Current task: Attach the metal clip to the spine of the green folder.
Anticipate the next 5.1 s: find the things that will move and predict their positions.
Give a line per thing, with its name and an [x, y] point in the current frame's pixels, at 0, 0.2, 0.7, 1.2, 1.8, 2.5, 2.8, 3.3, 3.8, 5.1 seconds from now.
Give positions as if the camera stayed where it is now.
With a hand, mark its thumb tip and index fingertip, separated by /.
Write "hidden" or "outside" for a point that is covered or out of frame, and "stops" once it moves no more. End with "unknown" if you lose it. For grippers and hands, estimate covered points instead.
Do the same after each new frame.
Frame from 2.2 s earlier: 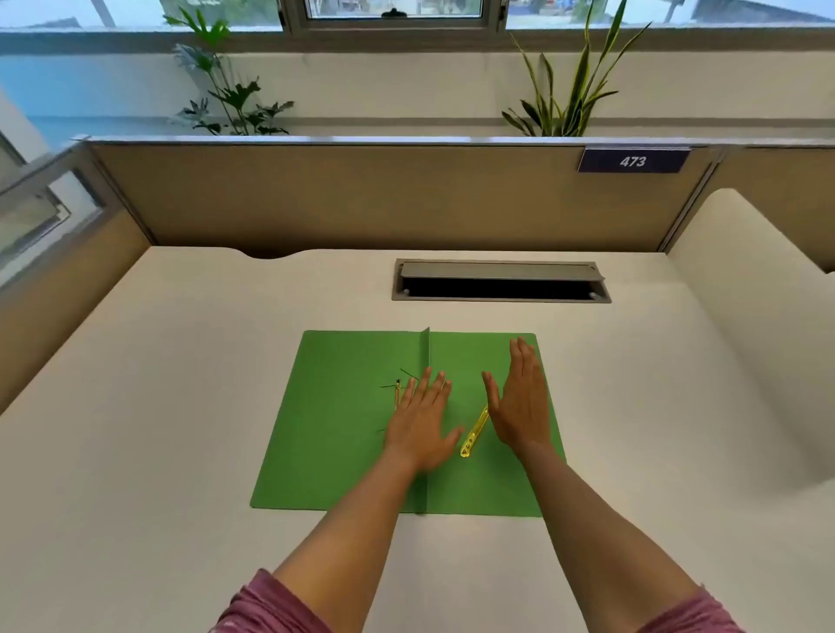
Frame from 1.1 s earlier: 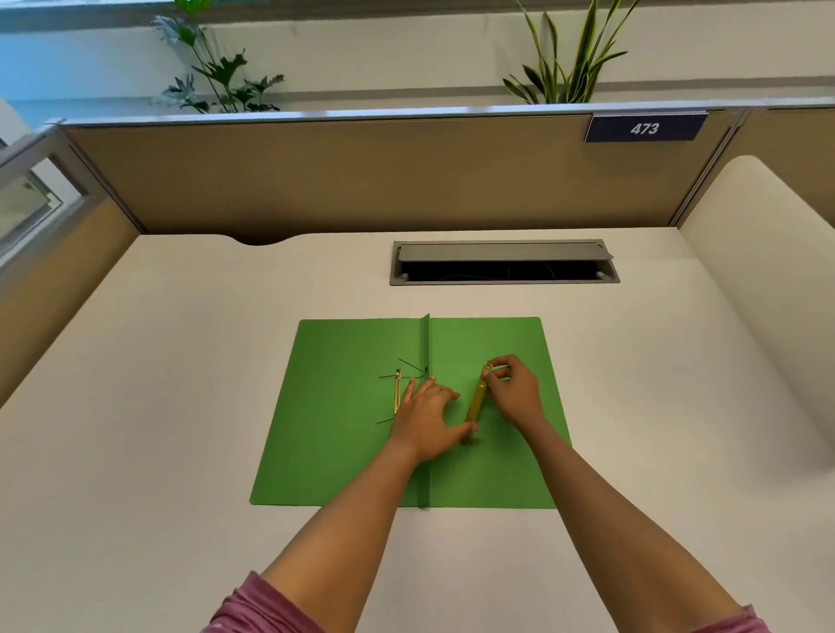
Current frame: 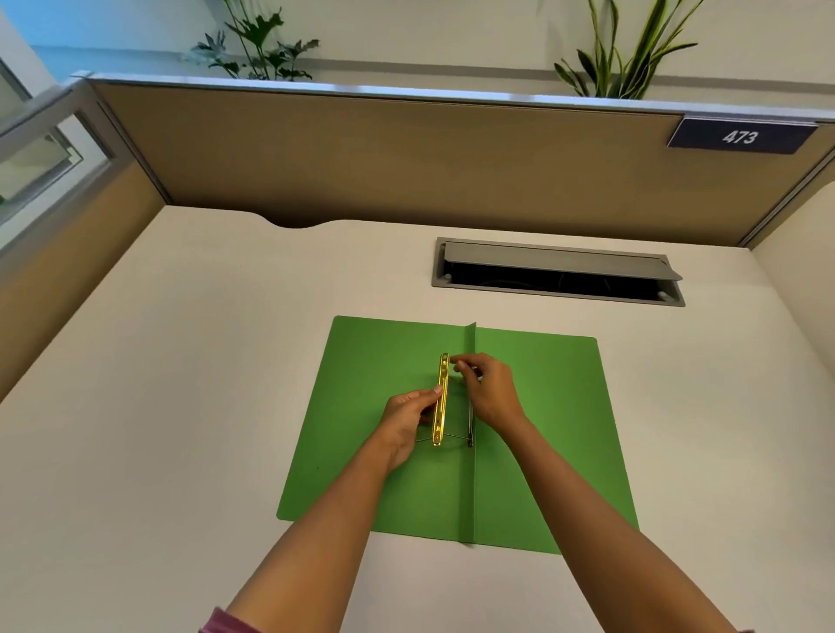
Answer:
gold metal clip bar: [441, 399] [442, 400] [445, 402] [445, 404] [448, 403] [454, 408] [469, 418] stops
left hand: [443, 393]/[447, 401] [443, 394]/[447, 401] [448, 394]/[452, 402] [448, 393]/[454, 402] [450, 393]/[455, 401] [457, 402]/[453, 405] [459, 420]/[457, 402] [469, 426]/[475, 411] [474, 429]/[473, 415] [478, 434]/[474, 419]
right hand: [461, 364]/[454, 360] [453, 382]/[450, 378] [457, 382]/[454, 380] [452, 442]/[452, 430] [453, 433]/[448, 426] [478, 434]/[478, 418] [491, 431]/[493, 415] [482, 429]/[482, 440] [479, 451]/[472, 449] [483, 481]/[472, 475]

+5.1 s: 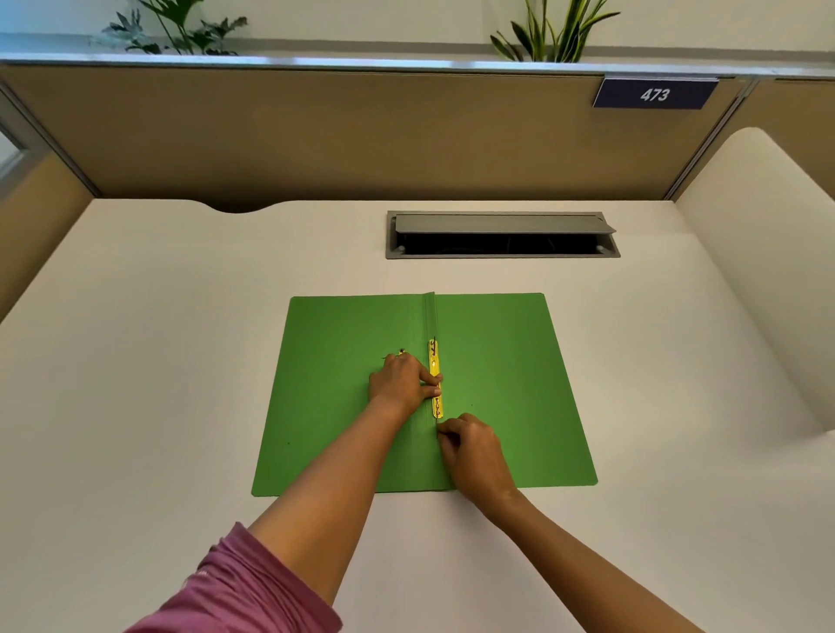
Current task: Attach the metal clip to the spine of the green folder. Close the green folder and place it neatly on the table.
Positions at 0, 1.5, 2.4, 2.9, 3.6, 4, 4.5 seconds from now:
left hand: [441, 390]/[436, 378] [441, 392]/[434, 368] [440, 390]/[434, 365] [436, 386]/[432, 354] [310, 411]/[272, 420] [291, 402]/[253, 414] [271, 350]/[264, 367]
right hand: [448, 431]/[438, 428] [432, 344]/[433, 341] [478, 343]/[473, 341] [474, 412]/[491, 377] stops

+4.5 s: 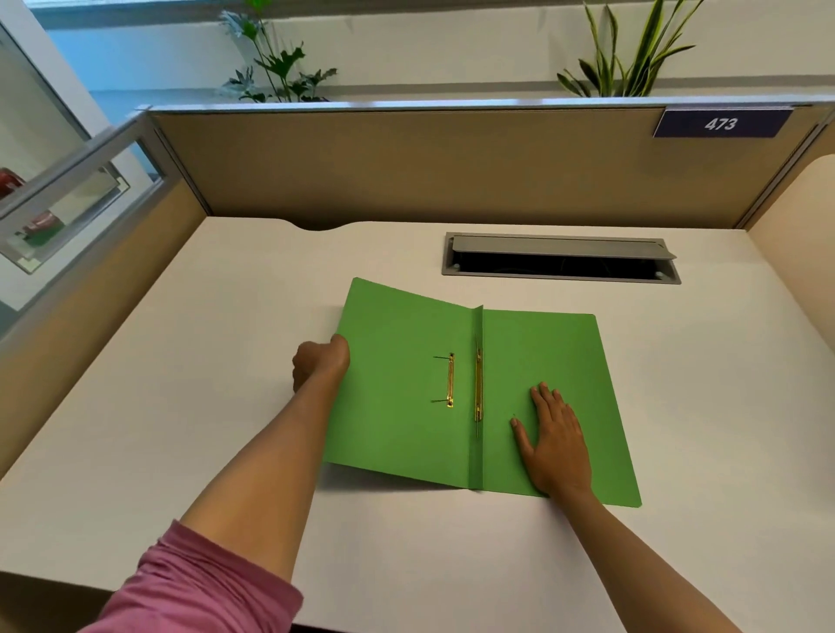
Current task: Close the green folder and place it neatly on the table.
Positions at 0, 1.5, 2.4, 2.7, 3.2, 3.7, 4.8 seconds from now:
green folder: [474, 394] [523, 388] [547, 403] [545, 406] [544, 405] [540, 395] [397, 307]
left hand: [337, 344]/[330, 359] [479, 312]/[491, 322] [495, 380]/[490, 393] [498, 386]/[491, 388] [494, 396]/[486, 397] [493, 397]/[488, 378] [358, 315]/[351, 312]
right hand: [516, 421]/[536, 391] [572, 314]/[556, 316] [608, 404]/[628, 390] [596, 419]/[617, 402] [596, 419]/[615, 401] [597, 408]/[627, 394] [450, 336]/[464, 310]

